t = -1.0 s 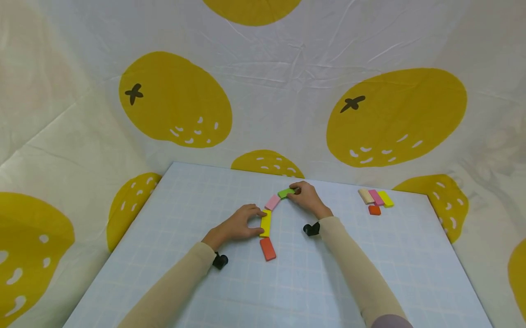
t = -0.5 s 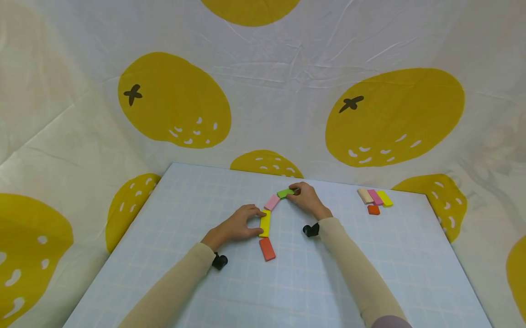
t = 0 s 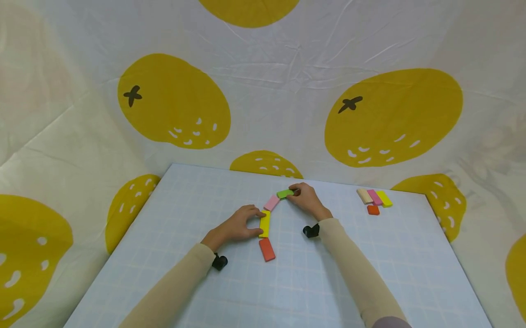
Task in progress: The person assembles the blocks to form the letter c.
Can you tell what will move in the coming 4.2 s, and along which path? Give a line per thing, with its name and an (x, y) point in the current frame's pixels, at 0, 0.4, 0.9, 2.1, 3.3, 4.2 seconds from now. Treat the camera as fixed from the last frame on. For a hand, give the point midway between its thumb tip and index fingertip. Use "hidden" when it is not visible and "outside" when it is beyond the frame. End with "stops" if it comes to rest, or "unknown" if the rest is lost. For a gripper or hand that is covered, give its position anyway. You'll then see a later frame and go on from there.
natural wood block: (365, 196) (365, 196) (365, 196) (361, 193) (352, 197) (342, 205)
right hand: (287, 194) (294, 191) (325, 186) (357, 195) (354, 198) (345, 207)

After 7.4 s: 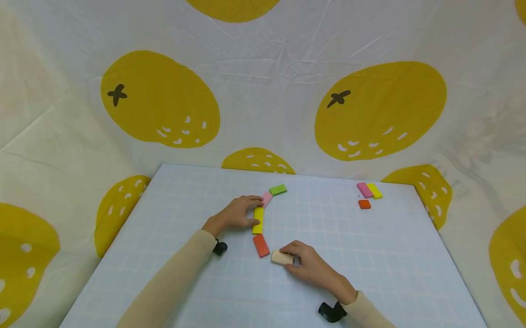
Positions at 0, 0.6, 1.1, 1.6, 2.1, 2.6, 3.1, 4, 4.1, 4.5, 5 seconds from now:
right hand: (281, 262) (279, 264) (278, 264) (280, 260) (296, 246) (326, 222) (349, 202) (364, 192) (362, 192) (360, 190) (358, 190)

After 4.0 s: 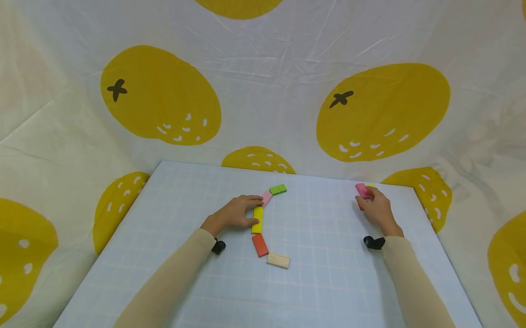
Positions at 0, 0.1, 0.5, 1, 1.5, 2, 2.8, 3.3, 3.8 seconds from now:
dark pink block: (362, 190) (361, 191) (357, 191) (355, 189) (354, 190) (350, 187) (330, 183) (319, 182) (307, 183)
right hand: (364, 193) (362, 193) (360, 192) (358, 191) (358, 191) (353, 189) (331, 184) (318, 182) (306, 184)

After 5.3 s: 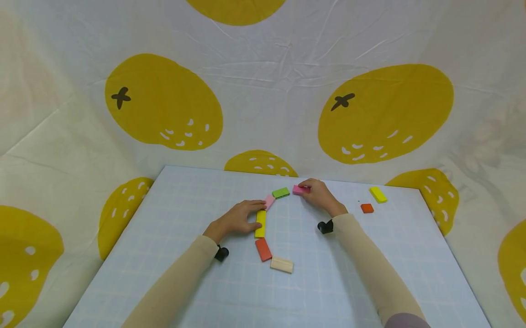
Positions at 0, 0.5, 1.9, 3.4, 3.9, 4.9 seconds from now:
right hand: (300, 191) (299, 192) (296, 192) (341, 185) (369, 188) (379, 194)

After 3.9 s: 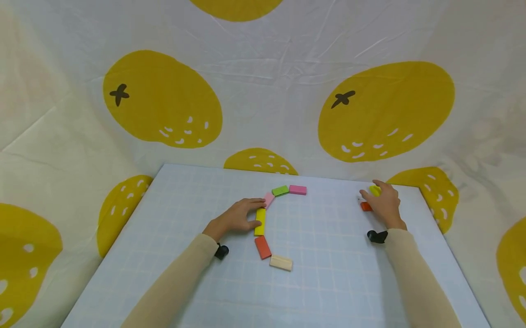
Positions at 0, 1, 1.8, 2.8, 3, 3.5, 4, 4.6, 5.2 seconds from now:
yellow block: (375, 190) (375, 192) (375, 196) (364, 212) (357, 221) (341, 236) (326, 248) (317, 254) (309, 264)
right hand: (368, 186) (379, 193) (378, 197) (365, 211) (356, 221) (339, 237) (323, 250) (313, 257) (304, 267)

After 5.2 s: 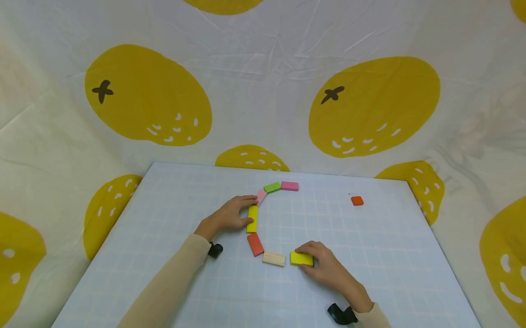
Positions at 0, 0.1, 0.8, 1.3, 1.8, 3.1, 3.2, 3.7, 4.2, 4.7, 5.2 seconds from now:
right hand: (297, 262) (296, 263) (292, 266) (291, 265) (291, 265) (310, 242) (314, 237) (344, 213) (359, 199) stops

